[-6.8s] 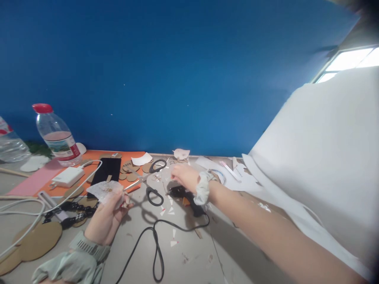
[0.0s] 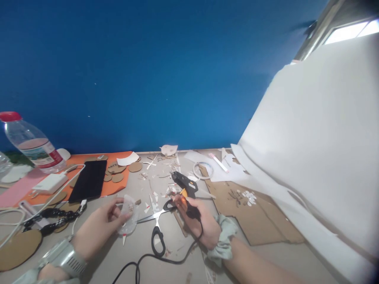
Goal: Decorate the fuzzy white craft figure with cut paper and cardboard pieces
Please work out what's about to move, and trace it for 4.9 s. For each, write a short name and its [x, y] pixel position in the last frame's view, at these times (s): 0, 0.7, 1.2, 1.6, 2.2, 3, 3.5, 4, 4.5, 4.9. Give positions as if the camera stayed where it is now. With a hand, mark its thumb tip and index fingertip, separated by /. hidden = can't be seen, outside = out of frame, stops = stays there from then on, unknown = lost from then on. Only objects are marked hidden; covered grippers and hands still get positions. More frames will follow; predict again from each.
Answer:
black hot glue gun: [187, 186] [188, 187] [187, 191] [189, 188] [189, 187] [191, 185] [192, 185] [196, 186] [178, 237] [169, 249]
fuzzy white craft figure: [128, 216] [129, 211] [129, 206] stops
left hand: [132, 211]/[127, 204] [158, 200]/[161, 201] [173, 190]/[175, 195] [163, 177]/[167, 177] [178, 188]/[180, 189] [164, 173]/[165, 180] [175, 187]/[182, 182] [173, 191]/[179, 187] unknown
right hand: [187, 198]/[179, 197] [190, 202]/[184, 208] [189, 204]/[182, 208] [197, 199]/[189, 204] [197, 200]/[187, 205] [201, 198]/[196, 204] [197, 202]/[193, 216] [192, 208]/[190, 223] [196, 224]/[185, 213] [192, 221]/[185, 218]

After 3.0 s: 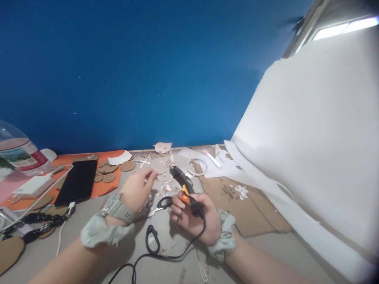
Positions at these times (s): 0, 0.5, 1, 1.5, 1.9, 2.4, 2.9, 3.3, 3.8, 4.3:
black hot glue gun: [184, 182] [185, 182] [188, 183] [169, 235] [160, 249] [195, 190] [258, 198] [260, 198] [223, 191] [154, 192]
left hand: [157, 171]/[157, 179] [167, 185]/[174, 180] [164, 189]/[171, 185] unknown
right hand: [193, 195]/[188, 201] [189, 199]/[185, 213] [184, 206]/[182, 220] [188, 221]/[177, 211] [184, 218]/[177, 216] [191, 203]/[188, 196] [238, 208]/[233, 209] [240, 209]/[236, 214] [214, 207]/[209, 212] [157, 203]/[164, 221]

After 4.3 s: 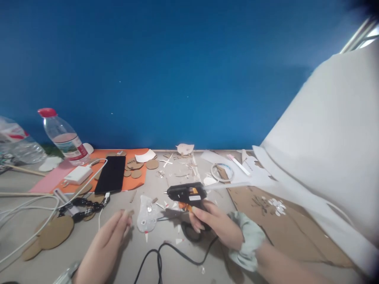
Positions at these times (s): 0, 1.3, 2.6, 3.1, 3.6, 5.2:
black hot glue gun: [188, 194] [183, 207] stops
right hand: [194, 206]/[200, 226] [184, 216]/[177, 221] [185, 219]/[181, 227] [185, 219]/[184, 228] stops

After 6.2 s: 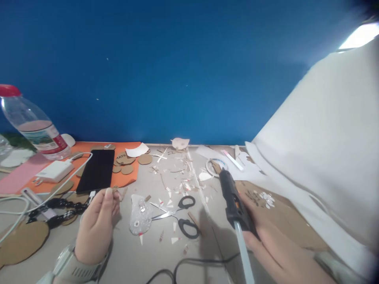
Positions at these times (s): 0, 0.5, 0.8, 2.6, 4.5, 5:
black hot glue gun: [233, 202] [225, 149] [188, 111] [134, 169] [138, 168] [138, 168]
small brown cardboard piece: [115, 190] [104, 186] [100, 186] hidden hidden hidden
left hand: [115, 192]/[119, 199] [105, 189]/[108, 196] [98, 188]/[106, 196] unknown
right hand: [242, 228]/[236, 191] [234, 169]/[230, 139] [193, 127]/[185, 117] [140, 183]/[139, 165] [178, 222]/[179, 216] [181, 228]/[182, 218]

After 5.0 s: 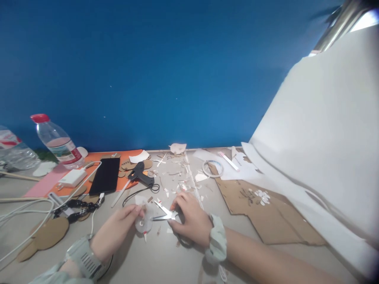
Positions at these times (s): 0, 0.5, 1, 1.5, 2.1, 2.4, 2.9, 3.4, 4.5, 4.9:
fuzzy white craft figure: [143, 216] [147, 215] [154, 198] [154, 195] stops
black-handled scissors: [171, 215] [175, 213] [179, 205] [179, 200] stops
left hand: [144, 205]/[144, 217] [149, 200]/[150, 210] [154, 193]/[155, 201] [155, 193]/[158, 200] [157, 195]/[160, 201] [158, 194]/[160, 202] [152, 193]/[158, 199] [151, 191]/[155, 198] [155, 196]/[160, 203] [155, 195]/[160, 202]
right hand: [173, 221]/[174, 212] [174, 217]/[178, 210] [178, 207]/[183, 205] [177, 203]/[183, 202] [177, 201]/[182, 202] stops

